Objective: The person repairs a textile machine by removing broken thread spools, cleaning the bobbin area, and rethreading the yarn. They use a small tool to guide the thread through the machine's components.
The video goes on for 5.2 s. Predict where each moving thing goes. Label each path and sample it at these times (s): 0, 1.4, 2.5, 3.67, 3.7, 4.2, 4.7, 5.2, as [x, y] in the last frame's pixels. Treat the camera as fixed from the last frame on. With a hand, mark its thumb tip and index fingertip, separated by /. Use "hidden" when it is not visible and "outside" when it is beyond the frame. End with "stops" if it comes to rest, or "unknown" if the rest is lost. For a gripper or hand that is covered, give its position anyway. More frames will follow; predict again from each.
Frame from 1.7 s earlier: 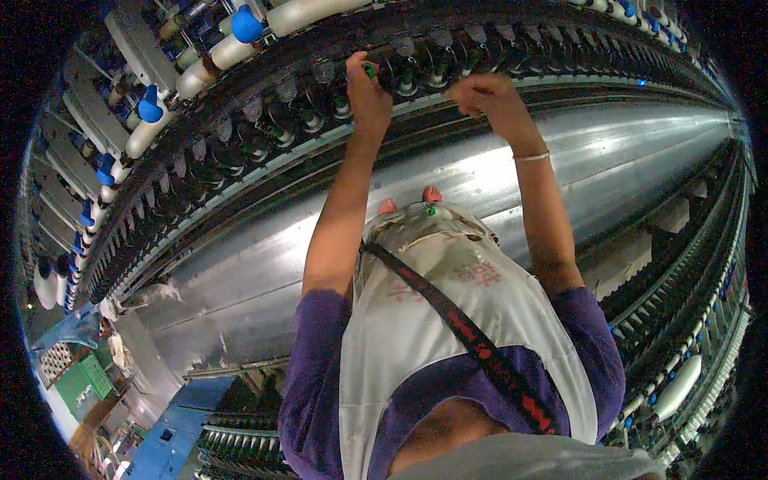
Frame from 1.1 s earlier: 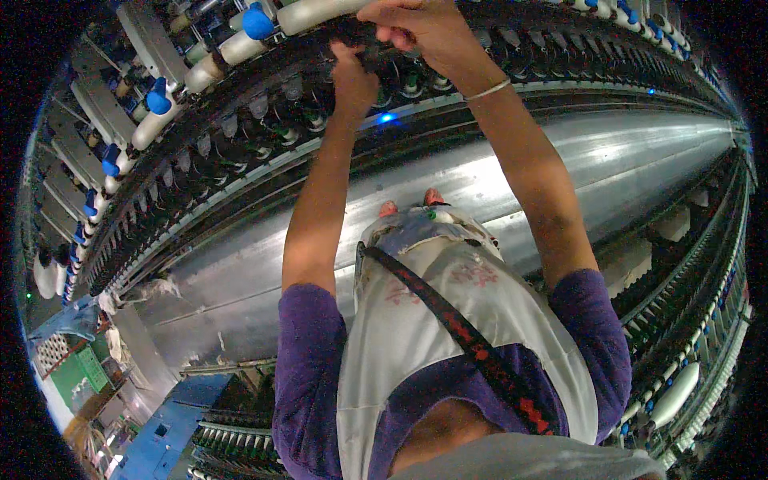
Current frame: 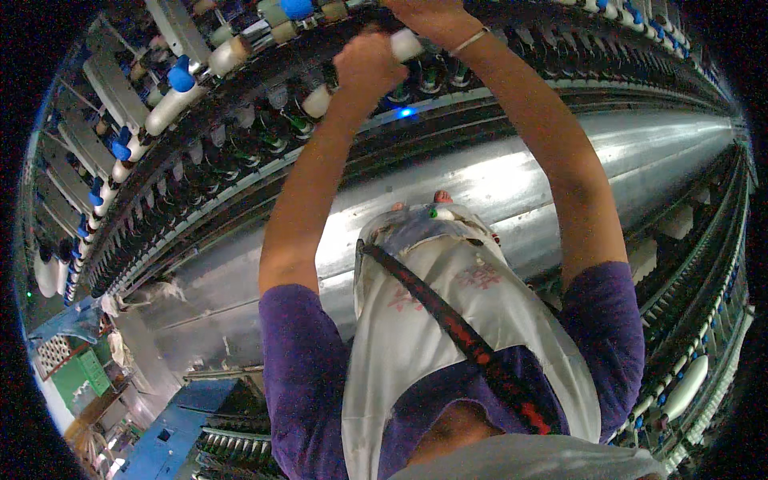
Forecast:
large white roving bobbin on purple tube: hidden outside [684, 384] [718, 353] [719, 352] [729, 327] stops
left hand: [390, 69]/[383, 51] [608, 204]/[617, 210] [678, 376]/[690, 388] [693, 358]/[696, 369] [690, 357]/[694, 367] [628, 196]/[629, 198] [633, 244]/[636, 243] [615, 173]/[618, 166]
right hand: outside [586, 250]/[589, 248] [596, 287]/[594, 292] [644, 407]/[648, 410] [644, 407]/[650, 410] [649, 385]/[646, 388] [636, 259]/[633, 259] [668, 214]/[666, 213]

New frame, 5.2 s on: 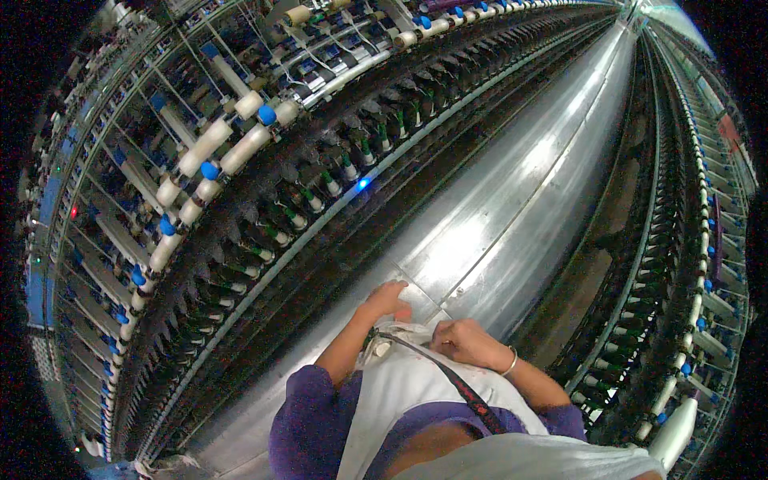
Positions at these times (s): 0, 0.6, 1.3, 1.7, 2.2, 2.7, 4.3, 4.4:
left hand: [400, 302]/[407, 285] [399, 268]/[395, 253] [376, 251]/[366, 237] [362, 121]/[368, 123] [363, 135]/[362, 133] [365, 136]/[363, 136] stops
right hand: [438, 348]/[435, 348] [392, 153]/[395, 151] [332, 109]/[338, 110] [323, 115]/[325, 119] [329, 111]/[328, 114] [327, 119]/[328, 119] [325, 120]/[325, 117] [324, 114]/[323, 114]

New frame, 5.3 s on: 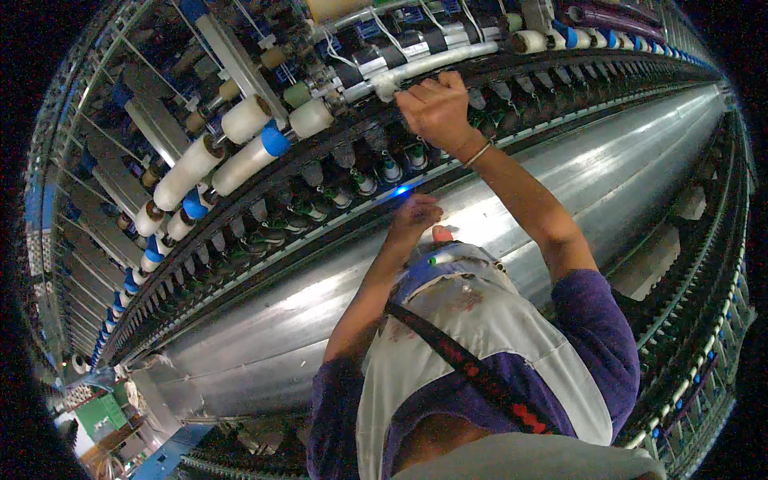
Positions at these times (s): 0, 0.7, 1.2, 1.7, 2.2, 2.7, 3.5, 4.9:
small hook tool: [395, 94] [416, 95] [430, 97] [408, 93] [382, 99] [381, 100] hidden hidden
left hand: [440, 214]/[435, 202] [413, 191]/[411, 182] [391, 110]/[406, 117] [454, 139]/[457, 142] [443, 145]/[445, 142] [353, 91]/[379, 101] [397, 266]/[397, 263] [439, 141]/[441, 141]
right hand: [398, 106]/[394, 106] [409, 101]/[404, 99] [431, 101]/[430, 102] [406, 101]/[406, 92] [401, 94]/[399, 96] [390, 96]/[387, 99] [390, 108]/[393, 105] [390, 97]/[389, 99]

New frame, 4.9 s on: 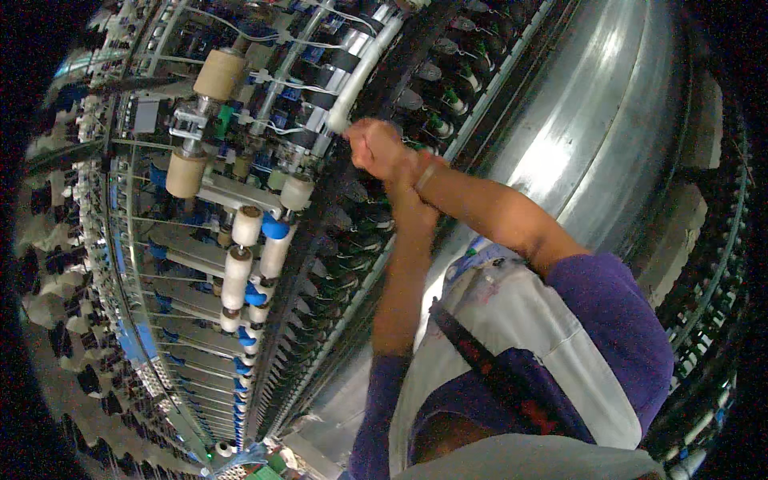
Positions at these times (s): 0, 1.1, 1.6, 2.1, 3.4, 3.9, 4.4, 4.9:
white cotton fibre wad: [338, 120] [338, 120] [338, 120] [338, 120] [338, 120] [341, 119] [363, 139] [341, 128]
left hand: [409, 139]/[415, 136] [414, 149]/[418, 144] [411, 144]/[422, 140] [357, 171]/[370, 159] [476, 264]/[474, 260] [331, 121]/[358, 119] [393, 160]/[396, 155] [470, 251]/[474, 243]
right hand: [363, 120]/[364, 122] [360, 140]/[356, 133] [362, 144]/[362, 128] [355, 124]/[355, 123] [363, 122]/[363, 121] [355, 116]/[355, 119] [406, 161]/[412, 164] [383, 140]/[381, 136]

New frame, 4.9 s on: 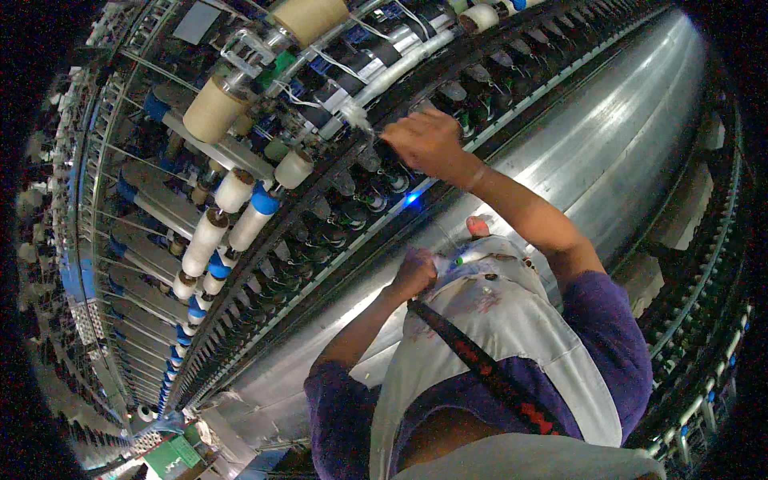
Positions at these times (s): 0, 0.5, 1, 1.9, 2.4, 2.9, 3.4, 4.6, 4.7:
small hook tool: [380, 137] hidden hidden [361, 132] [358, 119] [378, 115] [403, 112] hidden hidden
white cotton fibre wad: [355, 116] [355, 116] [358, 113] [365, 104] [348, 113] [348, 113] [356, 135] [340, 117] [339, 118]
left hand: [432, 269]/[438, 262] [435, 152]/[462, 152] [432, 130]/[441, 130] [432, 154]/[436, 154] [419, 157]/[423, 154] [347, 146]/[378, 140] [401, 163]/[408, 162] [345, 123]/[369, 125] [345, 123]/[367, 124]
right hand: [392, 142]/[392, 138] [409, 100]/[407, 102] [396, 95]/[402, 111] [377, 121]/[371, 121] [380, 129]/[378, 126] [363, 124]/[367, 131] [400, 113]/[404, 107] [365, 119]/[365, 124] [364, 121]/[365, 125]

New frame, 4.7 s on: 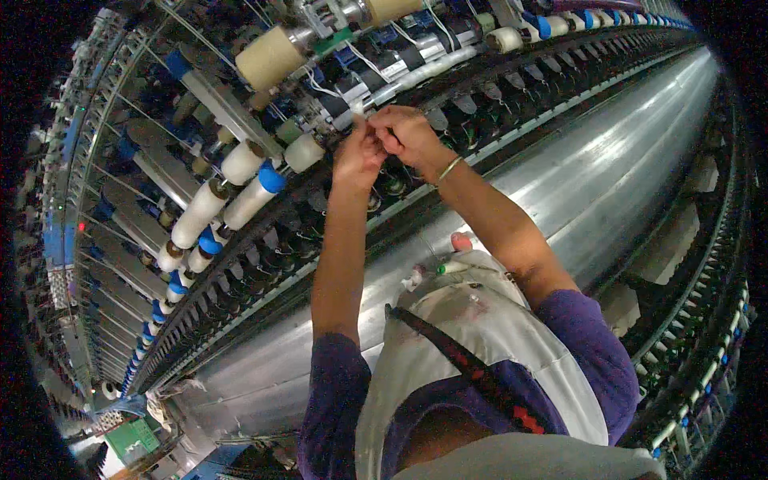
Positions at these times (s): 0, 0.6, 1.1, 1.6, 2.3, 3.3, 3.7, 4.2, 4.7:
small hook tool: hidden hidden hidden hidden hidden hidden [386, 120] [367, 122] hidden
white cotton fibre wad: [358, 110] [397, 150] hidden hidden [376, 107] [376, 107] [376, 107] [368, 111] [406, 150]
left hand: [356, 119]/[377, 124] [408, 182]/[411, 179] [418, 280]/[425, 275] [465, 142]/[466, 132] [354, 148]/[379, 146] [417, 270]/[420, 267] [419, 279]/[418, 277] [348, 116]/[367, 120] [405, 185]/[409, 180]
right hand: [377, 119]/[376, 124] [431, 190]/[431, 196] [383, 123]/[381, 121] [422, 93]/[423, 97] [376, 119]/[375, 122] [425, 164]/[427, 163] [383, 124]/[390, 127] [375, 114]/[374, 121] [420, 188]/[416, 195]

